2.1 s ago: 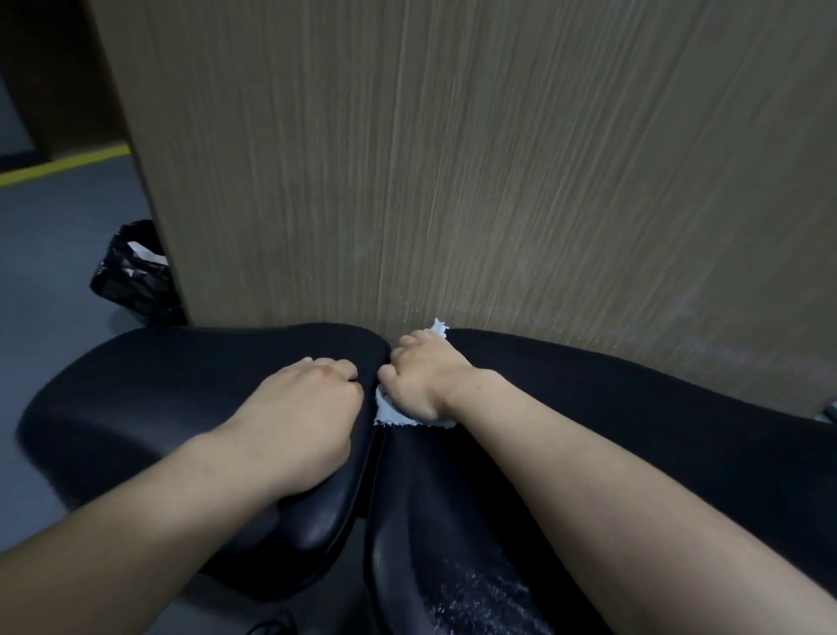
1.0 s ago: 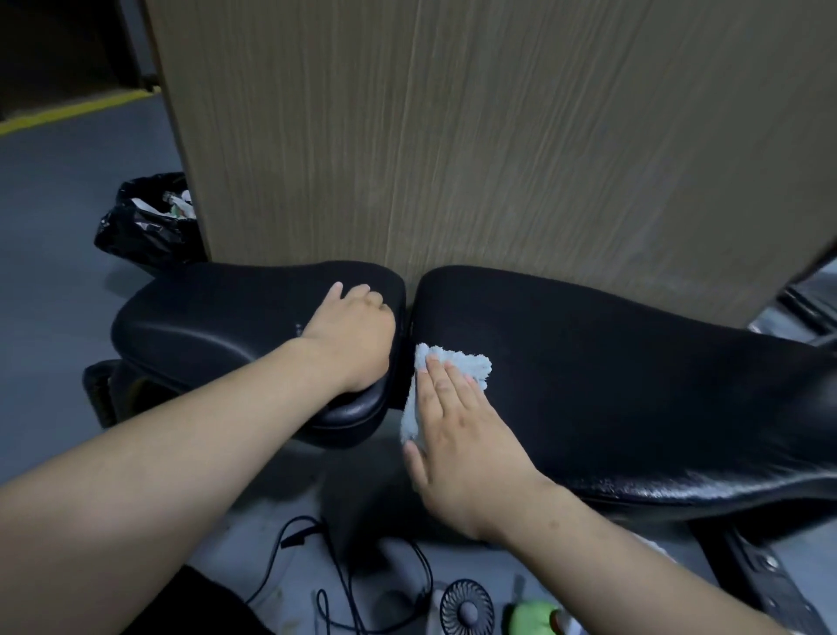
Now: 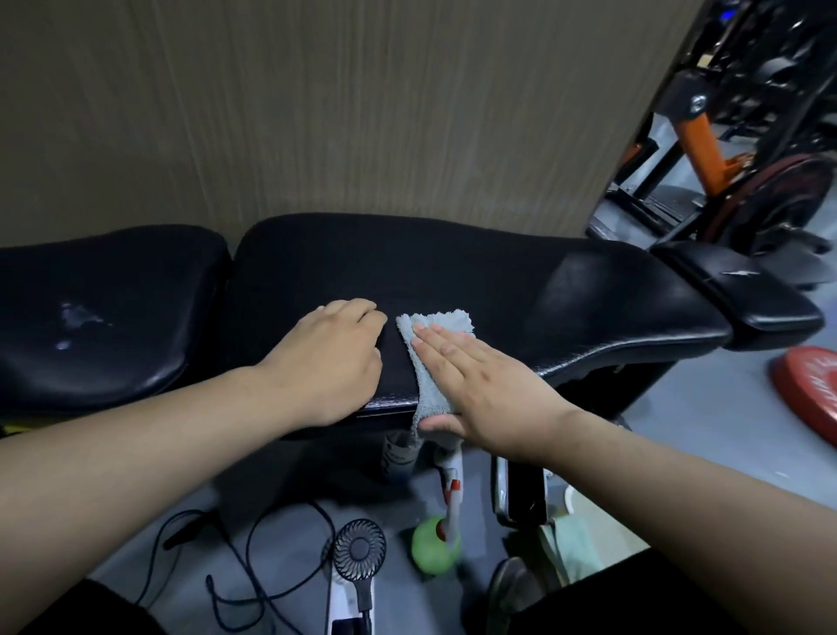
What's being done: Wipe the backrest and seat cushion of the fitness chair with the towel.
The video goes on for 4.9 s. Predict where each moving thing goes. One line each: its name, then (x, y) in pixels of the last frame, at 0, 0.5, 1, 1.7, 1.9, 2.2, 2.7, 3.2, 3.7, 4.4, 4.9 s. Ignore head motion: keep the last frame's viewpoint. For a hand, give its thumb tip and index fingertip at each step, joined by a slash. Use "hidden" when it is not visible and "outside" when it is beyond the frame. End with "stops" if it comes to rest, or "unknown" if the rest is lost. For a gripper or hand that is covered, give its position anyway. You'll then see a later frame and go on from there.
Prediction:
light blue towel: (433, 360) (499, 352) (558, 336) (682, 328) (706, 326) (701, 326) (597, 323) (428, 348) (222, 350) (99, 331) (118, 329)
left hand: (376, 341)/(381, 318) (475, 338)/(470, 315) (519, 336)/(494, 296) (561, 349)/(530, 304) (580, 344)/(534, 305) (583, 343)/(536, 301) (507, 329)/(470, 291) (357, 350)/(340, 304) (107, 350)/(98, 305) outside outside
right hand: (419, 414)/(424, 336) (492, 402)/(486, 327) (552, 382)/(542, 312) (665, 352)/(666, 299) (690, 349)/(697, 300) (687, 349)/(691, 296) (591, 340)/(572, 290) (409, 371)/(396, 305) (174, 321)/(190, 289) (60, 342)/(78, 278) (68, 341)/(102, 270)

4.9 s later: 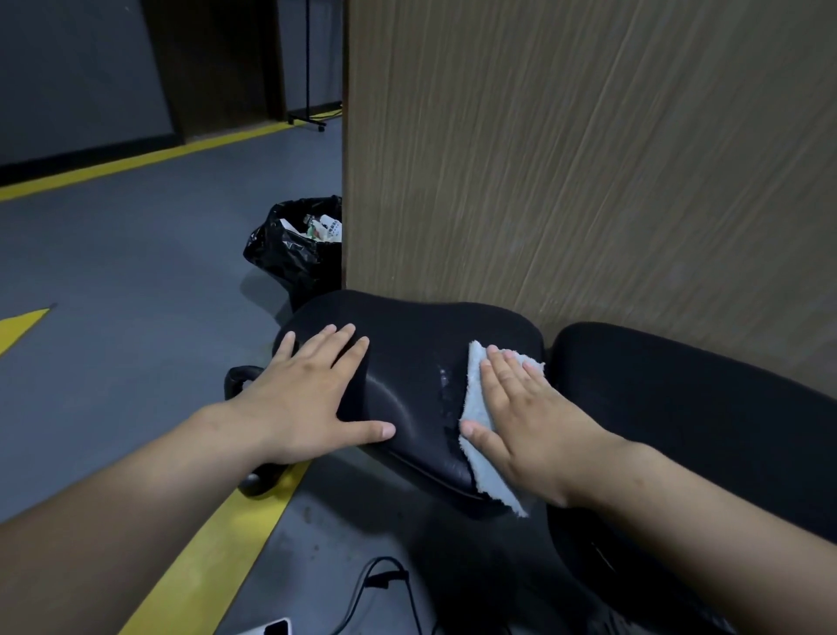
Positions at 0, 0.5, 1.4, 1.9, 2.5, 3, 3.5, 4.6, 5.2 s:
light blue towel: (494, 419) (389, 379) (363, 372) (378, 394) (412, 390) (346, 329) (501, 349) (522, 368) (505, 383)
left hand: (393, 427)/(366, 329) (369, 433)/(342, 314) (328, 429)/(285, 306) (337, 435)/(302, 307) (357, 432)/(310, 311) (362, 429)/(309, 312) (405, 387)/(358, 307) (422, 409)/(379, 322) (425, 409)/(381, 323)
right hand: (466, 422)/(485, 355) (345, 384)/(384, 315) (323, 392)/(364, 322) (340, 400)/(372, 329) (376, 391)/(393, 323) (312, 314)/(320, 282) (477, 338)/(480, 297) (506, 348)/(530, 313) (483, 374)/(493, 321)

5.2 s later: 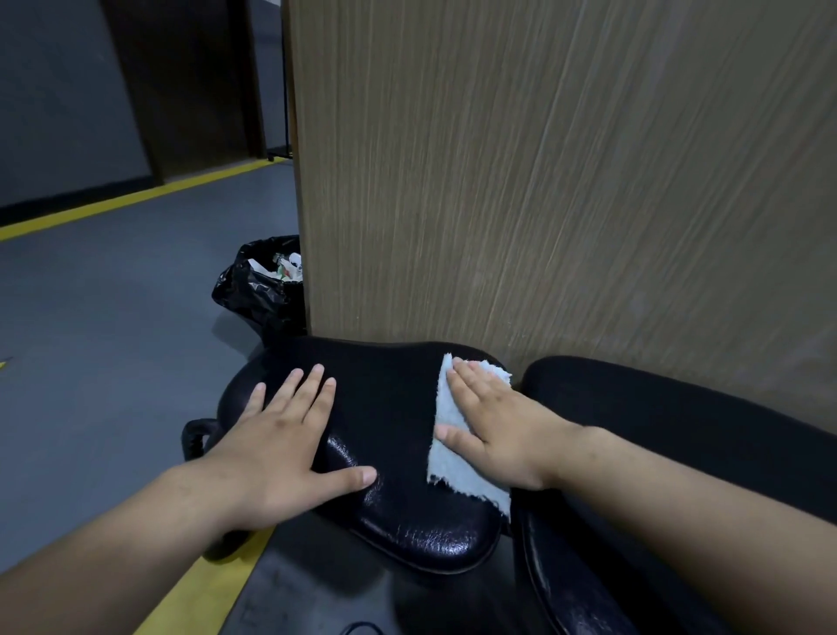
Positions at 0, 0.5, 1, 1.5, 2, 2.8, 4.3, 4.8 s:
light blue towel: (466, 432) (468, 423) (467, 390) (467, 423) (418, 376) (261, 382) (439, 497) (390, 475)
left hand: (373, 472)/(334, 373) (371, 472)/(332, 373) (370, 471)/(332, 373) (372, 471)/(332, 372) (371, 468)/(332, 367) (256, 465)/(229, 372) (305, 448)/(296, 377) (314, 450)/(303, 379)
right hand: (440, 425)/(453, 364) (449, 431)/(471, 368) (457, 390)/(469, 344) (448, 439)/(470, 371) (395, 363)/(415, 337) (230, 373)/(264, 357) (400, 553)/(462, 490) (345, 521)/(405, 440)

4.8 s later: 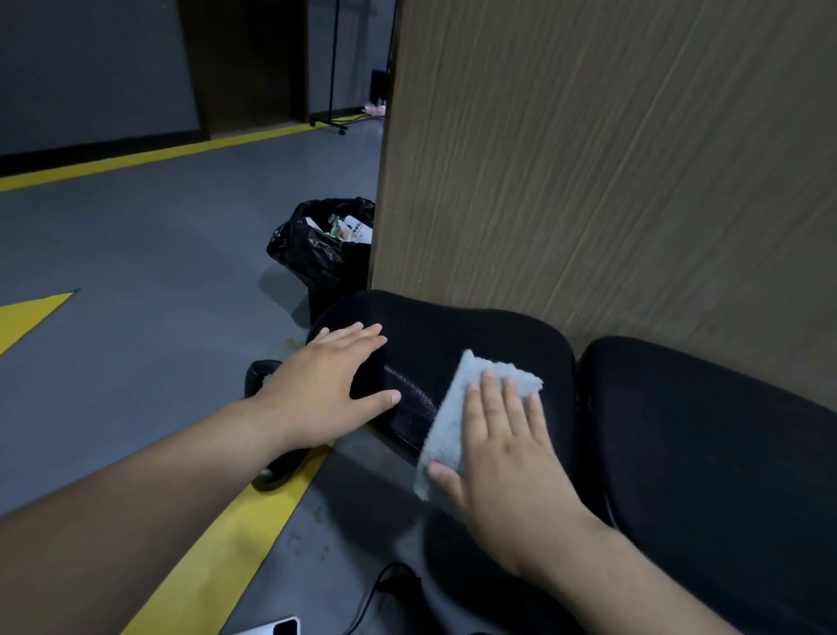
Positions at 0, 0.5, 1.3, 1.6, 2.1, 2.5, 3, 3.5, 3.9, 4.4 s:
light blue towel: (471, 419) (484, 425) (558, 379) (555, 360) (558, 445) (562, 445) (551, 400) (564, 396) (571, 429) (567, 429)
left hand: (402, 388)/(388, 326) (421, 379)/(388, 329) (467, 416)/(393, 349) (466, 416)/(395, 346) (468, 416)/(389, 334) (478, 387)/(431, 337) (479, 392)/(468, 342) (478, 393)/(460, 336) (544, 417)/(506, 405) (518, 415)/(495, 420)
right hand: (433, 452)/(482, 392) (439, 461)/(481, 375) (524, 385)/(547, 333) (528, 357)/(553, 322) (509, 471)/(531, 384) (508, 469)/(531, 382) (503, 402)/(534, 345) (516, 397)/(553, 347) (547, 387)/(553, 373) (553, 364)/(537, 359)

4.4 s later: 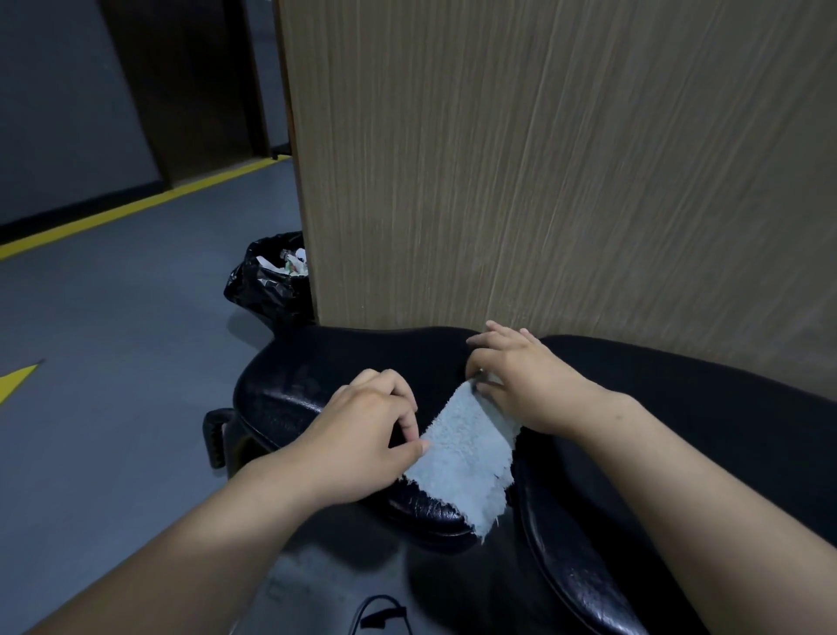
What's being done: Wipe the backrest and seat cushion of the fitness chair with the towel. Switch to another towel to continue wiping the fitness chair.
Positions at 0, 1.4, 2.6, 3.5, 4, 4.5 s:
light blue towel: (467, 452) (407, 385) (616, 532) hidden hidden hidden
left hand: (434, 440)/(412, 448) (365, 348)/(364, 329) outside outside outside outside
right hand: (477, 379)/(464, 375) (444, 355)/(452, 333) outside outside outside outside

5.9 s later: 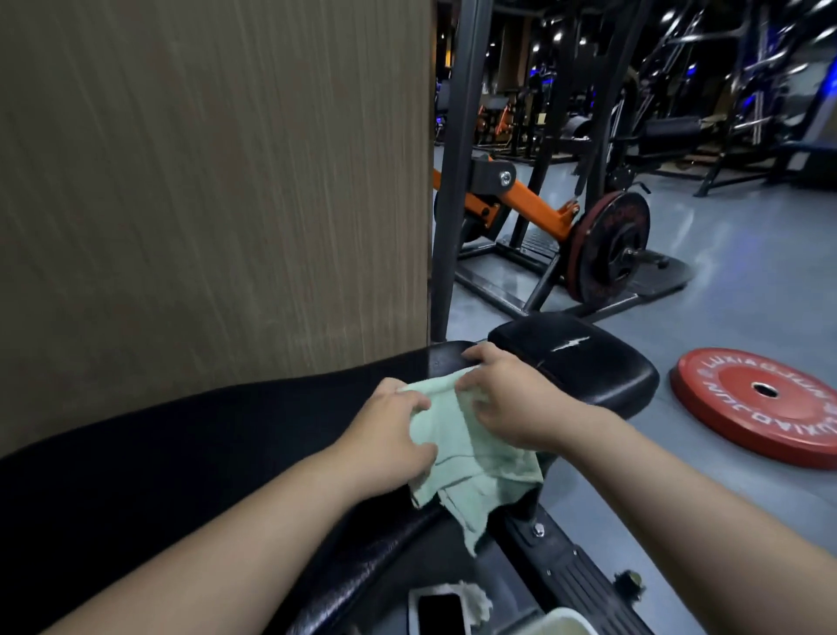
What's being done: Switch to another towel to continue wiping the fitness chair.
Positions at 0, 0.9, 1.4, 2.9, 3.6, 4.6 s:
mint green towel: (468, 452) (492, 423) (467, 371) (514, 336) (552, 359) (559, 322)
left hand: (434, 444)/(431, 403) (413, 493)/(377, 407) (415, 491)/(379, 407) (535, 408)/(504, 363) stops
right hand: (479, 396)/(456, 389) (508, 428)/(485, 392) (443, 373)/(448, 348) (492, 339)/(500, 317) (529, 363)/(530, 331) (556, 315)/(565, 317)

